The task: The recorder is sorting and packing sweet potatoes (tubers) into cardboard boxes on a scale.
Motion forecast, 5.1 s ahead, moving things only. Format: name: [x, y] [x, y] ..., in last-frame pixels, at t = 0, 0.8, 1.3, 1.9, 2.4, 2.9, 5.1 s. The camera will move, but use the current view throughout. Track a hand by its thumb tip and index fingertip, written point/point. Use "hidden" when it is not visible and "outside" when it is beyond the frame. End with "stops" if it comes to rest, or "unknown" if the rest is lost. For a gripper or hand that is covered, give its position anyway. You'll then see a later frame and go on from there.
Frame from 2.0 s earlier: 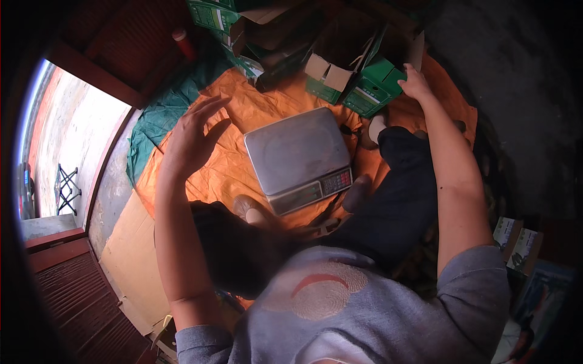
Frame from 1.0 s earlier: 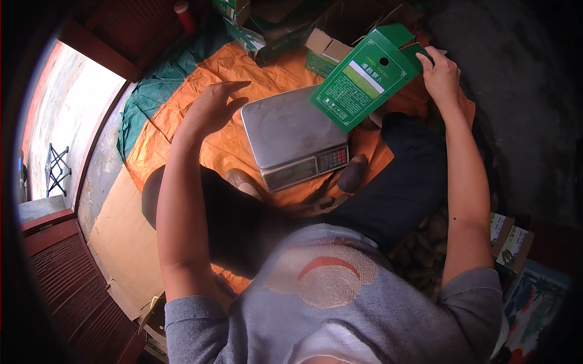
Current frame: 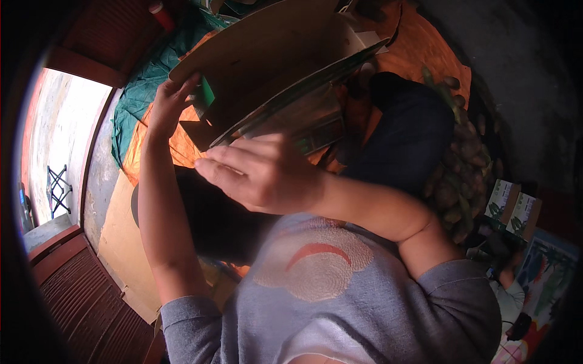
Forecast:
green cardboard box: [273, 77] [283, 89] [296, 75] [292, 87] [277, 80] [268, 80] [275, 94]
left hand: [195, 77]/[199, 76] [204, 75]/[207, 70] [183, 61]/[188, 48] [182, 66]/[183, 51] [185, 61]/[188, 42] [199, 57]/[204, 46] [144, 55]/[157, 51]
right hand: [225, 178]/[211, 165] [430, 136]/[427, 129] [412, 136]/[411, 129] [411, 156]/[411, 148] [430, 151]/[434, 144] [423, 48]/[421, 2] [439, 178]/[442, 175]

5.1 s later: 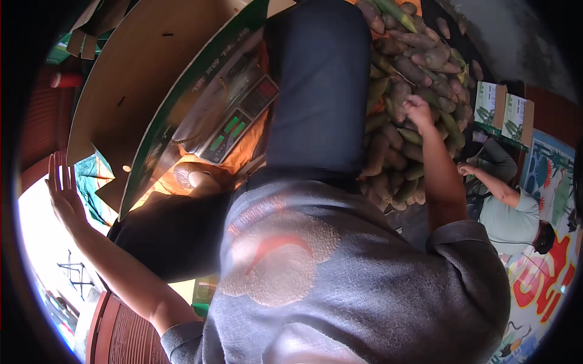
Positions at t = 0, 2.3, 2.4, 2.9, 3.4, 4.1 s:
green cardboard box: [169, 105] [189, 104] [189, 107] [181, 99] [163, 97] [163, 97]
left hand: [45, 177]/[53, 156] [81, 136]/[84, 123] [80, 138]/[83, 123] [75, 137]/[79, 119] [36, 180]/[44, 157] [59, 214]/[59, 203]
right hand: [401, 101]/[404, 96] [203, 81]/[178, 78] [204, 80]/[180, 81] outside [388, 88]/[389, 82] [331, 91]/[345, 89]

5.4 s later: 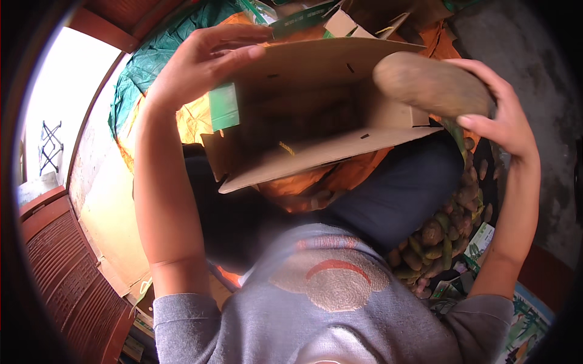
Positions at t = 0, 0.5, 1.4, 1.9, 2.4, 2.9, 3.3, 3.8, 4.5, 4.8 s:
green cardboard box: [314, 109] [317, 115] [305, 100] [305, 100] [305, 100] [305, 100] [305, 100] [316, 102] [315, 111] [315, 111]
stout green tuber: hidden hidden [422, 202] [412, 205] [408, 193] [444, 183] [486, 169] [459, 29] hidden hidden
left hand: [260, 49]/[265, 34] [261, 66]/[267, 53] [172, 21]/[195, 15] [150, 49]/[162, 44] [118, 85]/[128, 76] [122, 72]/[137, 65] [144, 16]/[166, 12] [240, 61]/[238, 42] [232, 60]/[236, 47] [234, 60]/[237, 48]
right hand: [463, 120]/[450, 70] [301, 112]/[302, 87] [442, 190]/[444, 184] [399, 210]/[412, 206] [393, 192]/[400, 204] [401, 189]/[398, 194] [483, 176]/[480, 169] [441, 67]/[424, 16] [340, 105]/[324, 90] [471, 80]/[470, 57]

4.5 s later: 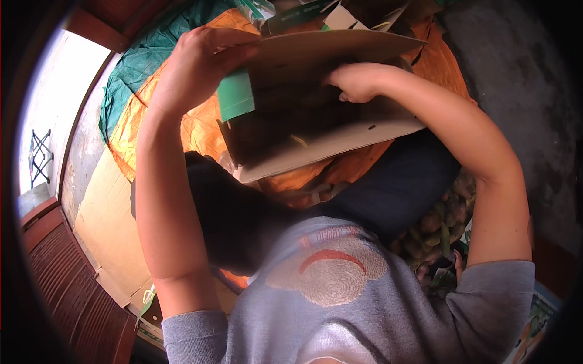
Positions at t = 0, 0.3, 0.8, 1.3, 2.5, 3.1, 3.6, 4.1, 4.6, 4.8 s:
green cardboard box: [319, 105] [319, 104] [311, 98] [311, 98] [311, 98] [311, 98] [316, 97] [324, 101] [324, 105] [329, 111]
long curved green tuber: hidden hidden hidden hidden hidden [420, 206] [505, 116] [351, 81] [336, 120] [336, 120]
left hand: [251, 51]/[253, 38] [250, 52]/[251, 40] [163, 19]/[179, 18] [135, 66]/[140, 51] [128, 76]/[130, 63] outside [269, 24]/[262, 24] [274, 43]/[262, 37] [265, 45]/[255, 44] [249, 39]/[247, 35]
right hand: [346, 99]/[329, 84] [471, 75]/[470, 55] [422, 200]/[423, 195] [386, 204]/[389, 207] [398, 205]/[402, 196] [431, 208]/[437, 197] [524, 161]/[523, 149] [377, 76]/[372, 56] [470, 82]/[475, 62] [494, 143]/[501, 135]

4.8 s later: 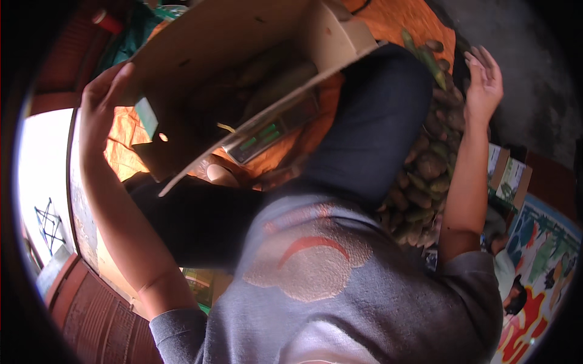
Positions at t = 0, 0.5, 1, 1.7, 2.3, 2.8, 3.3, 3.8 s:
green cardboard box: [251, 86] [234, 84] [234, 84] [234, 84] [234, 84] [235, 80] [235, 87] [236, 87]
tapered light green tuber: hidden hidden hidden hidden [458, 120] [297, 16] [215, 105] [215, 105]
left hand: [121, 76]/[127, 68] [64, 101]/[84, 83] [66, 129]/[78, 116] [64, 129]/[75, 115] [100, 63]/[114, 49] [127, 82]/[125, 68] [133, 82]/[130, 73] [74, 84]/[101, 61]
right hand: [467, 56]/[473, 44] [389, 166]/[391, 155] [364, 176]/[361, 160] [377, 184]/[378, 169] [466, 122]/[456, 116] [336, 39]/[318, 1] [223, 74]/[203, 49] [446, 85]/[448, 74]

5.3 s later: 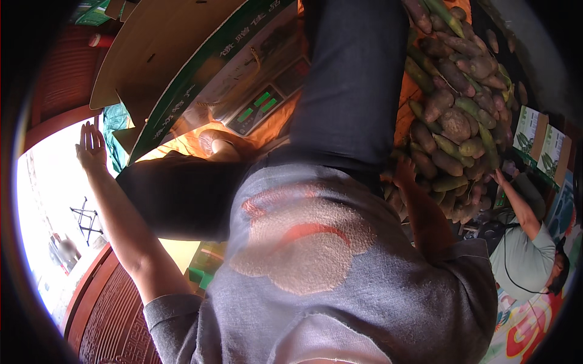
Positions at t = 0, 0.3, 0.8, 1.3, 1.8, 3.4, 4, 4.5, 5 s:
green cardboard box: [200, 64] [200, 64] [200, 64] [200, 64] [193, 51] [199, 69] stops
small greyish-brown tuber: hidden hidden hidden outside [210, 17] hidden hidden hidden hidden
left hand: [77, 145]/[86, 125] [76, 147]/[86, 125] [76, 136]/[84, 112] [72, 96]/[87, 79] [100, 82]/[105, 72] [78, 107]/[91, 90] [85, 119]/[89, 109] [89, 130]/[90, 118] [87, 121]/[90, 111]
right hand: [396, 178]/[402, 157] [393, 180]/[398, 157] [396, 171]/[405, 154] [451, 5]/outside [224, 14]/outside [400, 157]/[400, 154] [401, 161]/[399, 155] [415, 166]/[414, 151] [415, 167]/[412, 154]

